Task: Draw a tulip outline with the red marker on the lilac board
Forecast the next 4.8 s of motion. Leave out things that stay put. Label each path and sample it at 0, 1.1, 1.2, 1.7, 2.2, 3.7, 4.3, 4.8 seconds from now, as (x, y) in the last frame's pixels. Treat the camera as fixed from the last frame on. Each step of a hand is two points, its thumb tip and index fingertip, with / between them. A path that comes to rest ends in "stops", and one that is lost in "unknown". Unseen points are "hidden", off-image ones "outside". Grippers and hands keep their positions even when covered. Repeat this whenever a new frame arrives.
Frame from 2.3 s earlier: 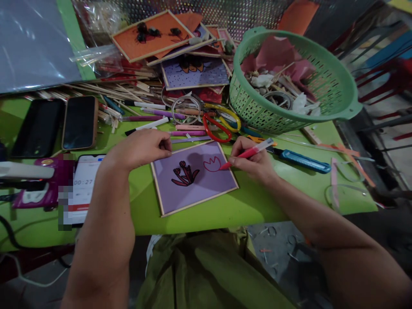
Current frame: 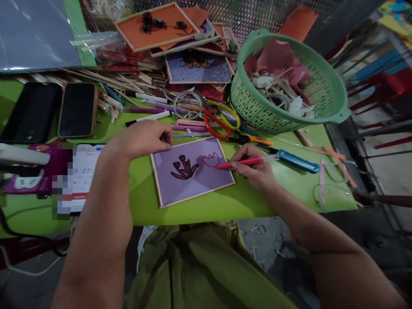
right hand: (227, 164)/(235, 163) (226, 164)/(233, 165) (226, 164)/(233, 165) (228, 168)/(235, 169) (231, 162)/(240, 162) (230, 168)/(238, 168) (231, 170)/(238, 170) (230, 172)/(235, 172)

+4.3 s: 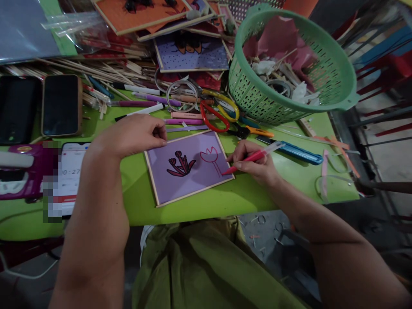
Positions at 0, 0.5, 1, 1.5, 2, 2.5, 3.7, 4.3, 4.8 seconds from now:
red marker pen: (252, 159) (250, 160) (253, 159) (256, 169) (258, 175) (257, 176) (246, 173) (243, 173) (248, 174)
right hand: (229, 165)/(237, 165) (228, 168)/(234, 167) (235, 163)/(236, 163) (233, 174)/(233, 171) (233, 177)/(240, 176) (232, 178)/(239, 178) (222, 176)/(228, 175) (219, 175)/(227, 175) (226, 176)/(233, 177)

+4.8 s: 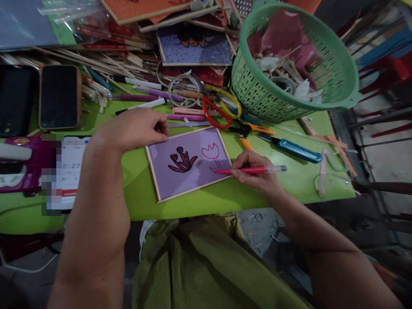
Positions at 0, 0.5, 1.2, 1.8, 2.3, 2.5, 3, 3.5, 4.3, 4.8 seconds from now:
red marker pen: (250, 171) (258, 171) (260, 169) (260, 171) (260, 170) (259, 170) (260, 166) (262, 167) (263, 171) (265, 174)
right hand: (227, 172)/(234, 174) (234, 171)/(241, 173) (235, 168)/(244, 171) (235, 172)/(241, 173) (235, 169)/(243, 172) (235, 168)/(243, 171) (236, 163)/(244, 168) (239, 161)/(245, 166) (242, 164)/(248, 169) (240, 170)/(248, 175)

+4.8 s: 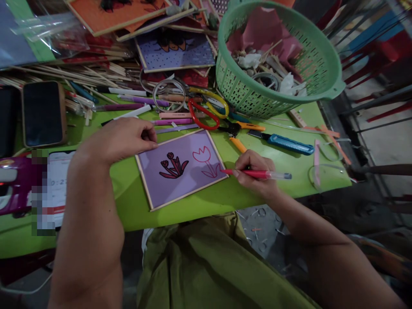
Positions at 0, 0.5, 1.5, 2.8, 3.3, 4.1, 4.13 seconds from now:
red marker pen: (256, 173) (253, 177) (259, 164) (243, 161) (243, 162) (247, 162) (247, 162)
right hand: (232, 171)/(239, 175) (228, 178)/(236, 180) (237, 161)/(242, 163) (219, 164)/(230, 163) (219, 164)/(229, 164) (224, 165)/(232, 164) (223, 166)/(231, 165)

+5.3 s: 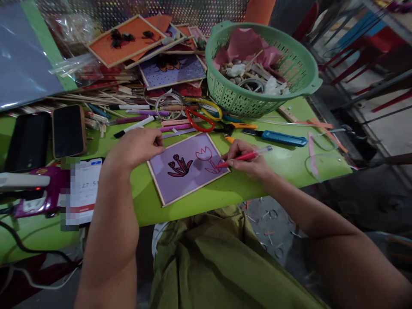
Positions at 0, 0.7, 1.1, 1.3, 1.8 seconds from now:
red marker pen: (243, 158) (244, 158) (251, 145) (253, 143) (257, 146)
right hand: (222, 163)/(231, 163) (224, 164)/(233, 164) (233, 144)/(235, 145) (239, 139)/(234, 142) (241, 142)/(236, 143)

